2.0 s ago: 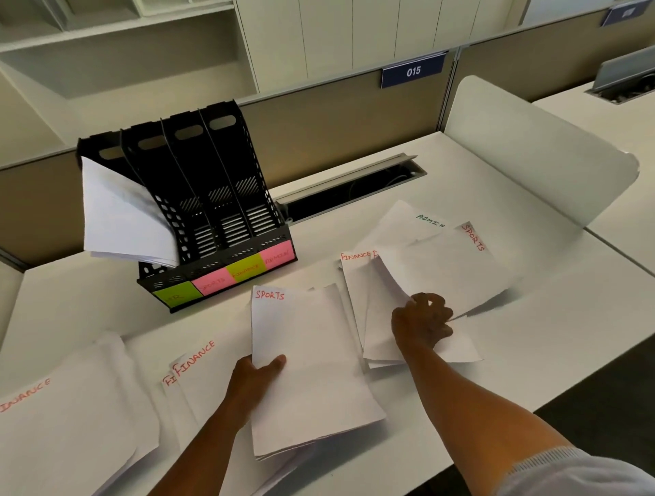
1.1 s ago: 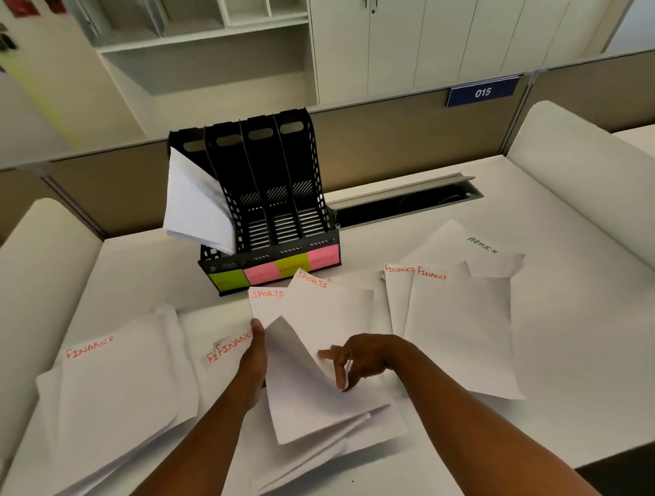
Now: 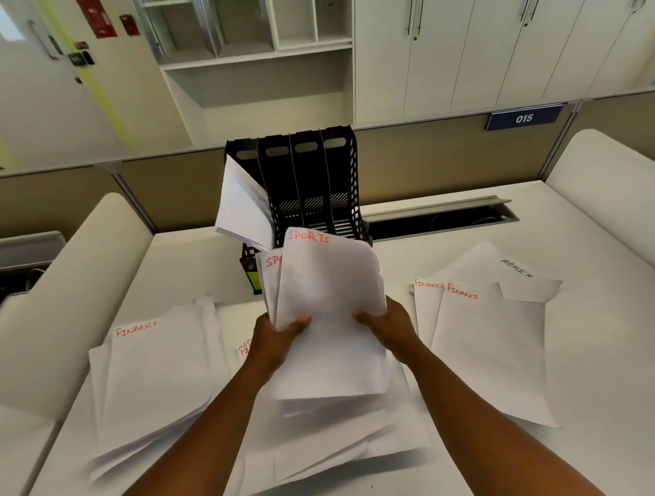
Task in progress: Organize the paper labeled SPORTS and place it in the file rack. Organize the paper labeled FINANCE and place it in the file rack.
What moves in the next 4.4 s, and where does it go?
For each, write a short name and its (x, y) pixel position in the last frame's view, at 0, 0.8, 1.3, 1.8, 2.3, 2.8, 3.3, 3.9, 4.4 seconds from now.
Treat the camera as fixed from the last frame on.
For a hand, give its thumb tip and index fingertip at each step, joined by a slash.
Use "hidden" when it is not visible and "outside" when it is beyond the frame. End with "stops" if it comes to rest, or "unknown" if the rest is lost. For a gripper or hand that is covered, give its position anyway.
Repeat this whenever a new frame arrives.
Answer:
stack of SPORTS papers: (325, 319) (317, 307) (318, 305) (298, 296) (299, 223) (288, 201) (284, 197) (283, 210) (279, 213)
left hand: (309, 316)/(296, 313) (297, 296)/(270, 280) (296, 300)/(278, 288) (276, 279)/(263, 272) (291, 326)/(282, 313) (306, 332)/(287, 309) (311, 331)/(297, 311) (311, 330)/(296, 311) (294, 335)/(273, 315)
right hand: (355, 311)/(361, 297) (336, 291)/(346, 272) (337, 293)/(343, 280) (335, 279)/(341, 287) (335, 210)/(336, 220) (316, 188)/(312, 192) (308, 203)/(303, 198) (298, 232)/(301, 237) (315, 258)/(316, 263)

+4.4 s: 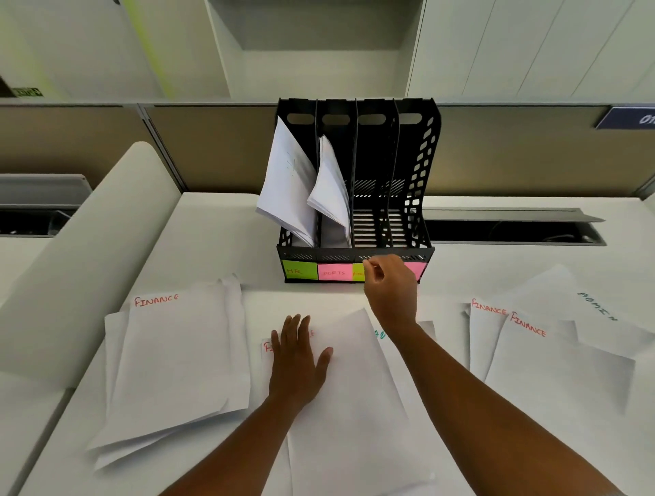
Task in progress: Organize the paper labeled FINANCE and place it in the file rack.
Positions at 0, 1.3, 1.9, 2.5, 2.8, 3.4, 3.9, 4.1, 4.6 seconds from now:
stack of FINANCE papers: (346, 404) (324, 392) (334, 349) (334, 366) (342, 370) (344, 365) (363, 369) (372, 374) (378, 396)
FINANCE sheets: (174, 358) (174, 358) (174, 358) (199, 349) (277, 352) (336, 362) (367, 375) (377, 381) (384, 403)
left hand: (329, 344)/(306, 315) (275, 372)/(273, 370) (257, 382)/(235, 358) (246, 367)/(244, 359) (322, 368)/(316, 356) (331, 363)/(328, 357) (336, 357)/(330, 351) (352, 364)/(343, 361) (364, 383)/(349, 379)
right hand: (369, 264)/(369, 269) (368, 397)/(381, 386) (373, 382)/(373, 374) (371, 388)/(374, 378) (372, 386)/(373, 379) (385, 382)/(384, 374) (407, 367)/(406, 367) (434, 347)/(433, 362) (464, 389)/(493, 399)

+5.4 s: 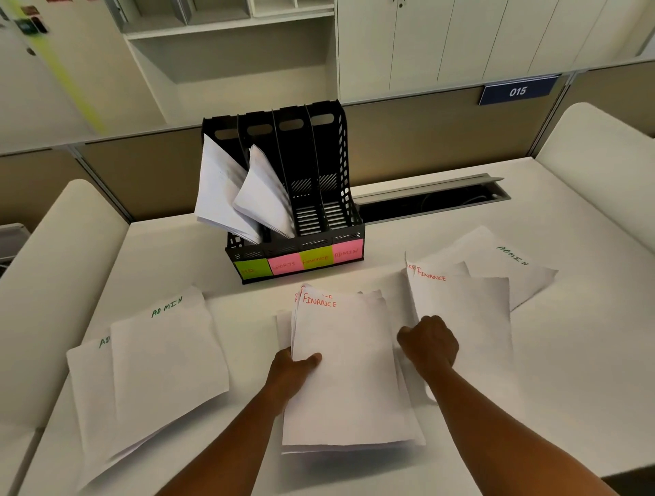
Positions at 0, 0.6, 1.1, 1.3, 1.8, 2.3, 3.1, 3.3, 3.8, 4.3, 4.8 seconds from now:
stack of FINANCE papers: (346, 368) (340, 380) (341, 367) (336, 363) (323, 349) (302, 283) (307, 291) (307, 298) (306, 306) (302, 303) (286, 275)
FINANCE sheets: (463, 332) (349, 339) (340, 347) (340, 347) (322, 346) hidden hidden hidden hidden hidden hidden
left hand: (319, 352)/(309, 353) (304, 326)/(308, 336) (312, 349)/(304, 345) (304, 348)/(300, 346) (302, 344)/(297, 342) (281, 295)/(272, 292) (270, 282)/(258, 278) (264, 280)/(255, 272) (220, 267)/(248, 273) (268, 278)/(245, 264) (269, 277)/(253, 272)
right hand: (412, 332)/(418, 336) (308, 354)/(320, 349) (323, 345)/(330, 340) (357, 332)/(372, 316) (353, 327)/(365, 309) (334, 286)/(339, 274) (336, 280)/(344, 266) (335, 284)/(347, 266) (335, 283)/(344, 267) (329, 274)/(342, 255) (292, 280)/(308, 258)

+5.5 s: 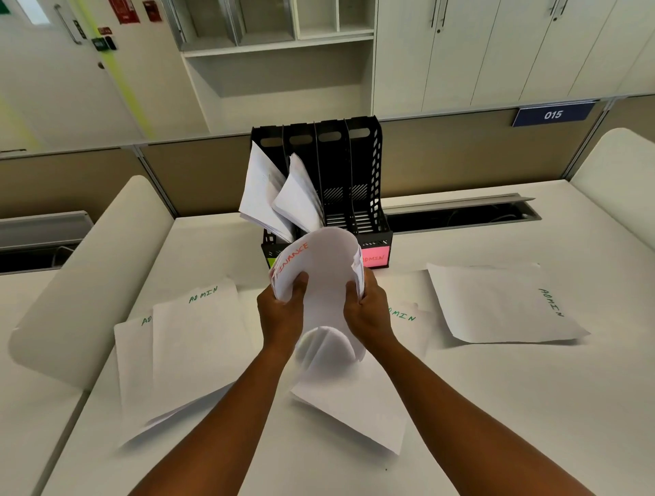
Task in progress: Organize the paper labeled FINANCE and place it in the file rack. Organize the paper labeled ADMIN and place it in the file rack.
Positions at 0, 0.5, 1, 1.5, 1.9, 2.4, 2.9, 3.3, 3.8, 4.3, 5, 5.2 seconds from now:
stack of FINANCE papers: (323, 286) (324, 295) (319, 286) (322, 270) (345, 198) (353, 173) (342, 174) (336, 178) (337, 197) stops
stack of ADMIN papers: (358, 380) (358, 380) (358, 380) (358, 380) (358, 380) (358, 380) (358, 380) (358, 380) (358, 380) (358, 380) (358, 371) (356, 365)
left hand: (301, 274)/(287, 268) (306, 298)/(297, 295) (288, 284)/(281, 285) (289, 283)/(273, 272) (321, 326)/(308, 306) (329, 333)/(315, 307) (330, 327)/(320, 301) (334, 324)/(323, 299) (334, 324)/(323, 299) (335, 323)/(324, 300) (323, 332)/(320, 332) (316, 334)/(308, 330)
right hand: (341, 281)/(349, 266) (349, 310)/(355, 297) (354, 283)/(355, 284) (360, 256)/(361, 266) (390, 208)/(389, 225) (381, 187)/(375, 193) (368, 185)/(364, 184) (359, 189)/(358, 179) (360, 216)/(356, 222) (355, 222)/(355, 223) (379, 284)/(382, 275) (388, 306)/(408, 292)

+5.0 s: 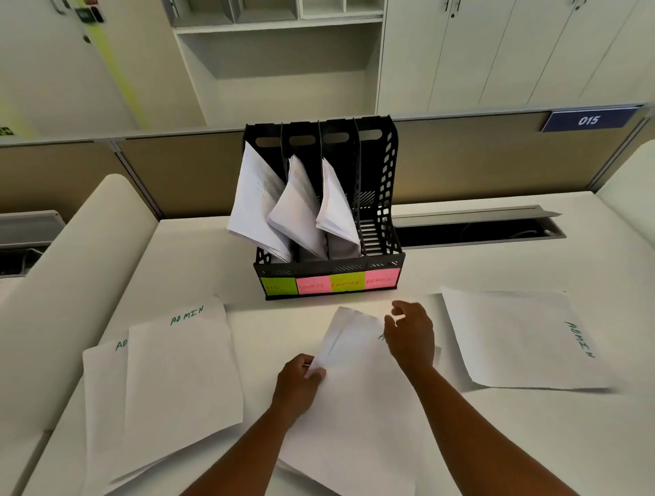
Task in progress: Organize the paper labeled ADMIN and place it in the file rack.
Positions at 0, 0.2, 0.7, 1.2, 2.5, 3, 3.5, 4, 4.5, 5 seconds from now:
stack of ADMIN papers: (358, 399) (357, 394) (358, 387) (359, 407) (353, 427) (349, 423) (340, 413) (348, 398) (352, 398) (340, 399)
ADMIN sheet: (522, 339) (522, 339) (522, 339) (522, 339) (367, 373) (373, 380) (373, 373) (352, 403) (352, 402) (339, 403)
left hand: (322, 369)/(319, 367) (315, 372)/(305, 366) (291, 373)/(286, 374) (329, 387)/(323, 386) (282, 371)/(294, 394) (315, 396)/(309, 392) (294, 382)/(296, 378) (290, 372)/(310, 377) (282, 386)/(268, 357) (214, 424)/(217, 386)
right hand: (389, 317)/(392, 306) (398, 342)/(421, 325) (425, 352)/(419, 348) (395, 350)/(402, 351) (365, 451)/(353, 437) (409, 389)/(405, 385) (427, 370)/(427, 349) (390, 369)/(391, 371) (393, 378)/(394, 374) (378, 380)/(382, 374)

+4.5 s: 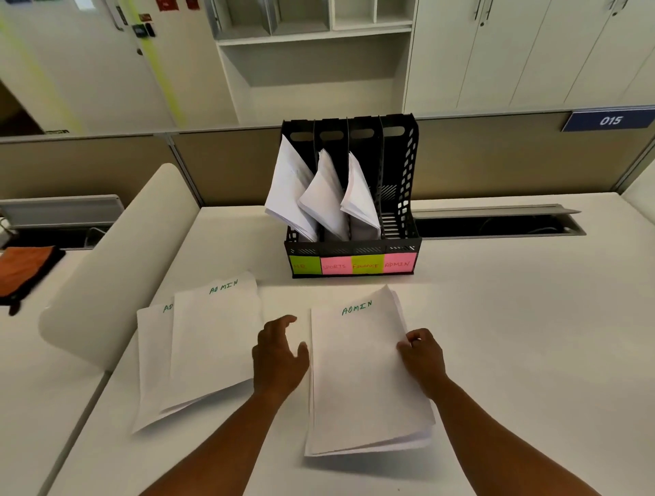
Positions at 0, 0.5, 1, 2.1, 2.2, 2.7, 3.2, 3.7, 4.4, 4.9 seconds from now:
stack of ADMIN papers: (366, 373) (354, 374) (352, 378) (359, 375) (352, 367) (352, 325) (354, 286) (348, 287) (348, 298) (345, 292)
ADMIN sheet: (366, 371) (353, 372) (352, 377) hidden hidden hidden hidden hidden hidden hidden
ADMIN sheets: (203, 345) (203, 344) (255, 345) (347, 367) (346, 364) hidden hidden hidden hidden hidden
left hand: (305, 344)/(294, 319) (245, 374)/(249, 342) (303, 346)/(308, 327) (311, 343)/(272, 341) (317, 342)/(290, 337) (327, 305)/(323, 305) (336, 279)/(320, 266) (324, 275)/(309, 269) (327, 283)/(307, 273) (325, 299)/(314, 296)
right hand: (405, 346)/(406, 343) (391, 348)/(395, 343) (390, 354)/(394, 349) (395, 355)/(395, 342) (393, 355)/(391, 340) (382, 308)/(385, 301) (369, 283)/(386, 269) (374, 278)/(382, 259) (372, 284)/(379, 266) (375, 292)/(376, 276)

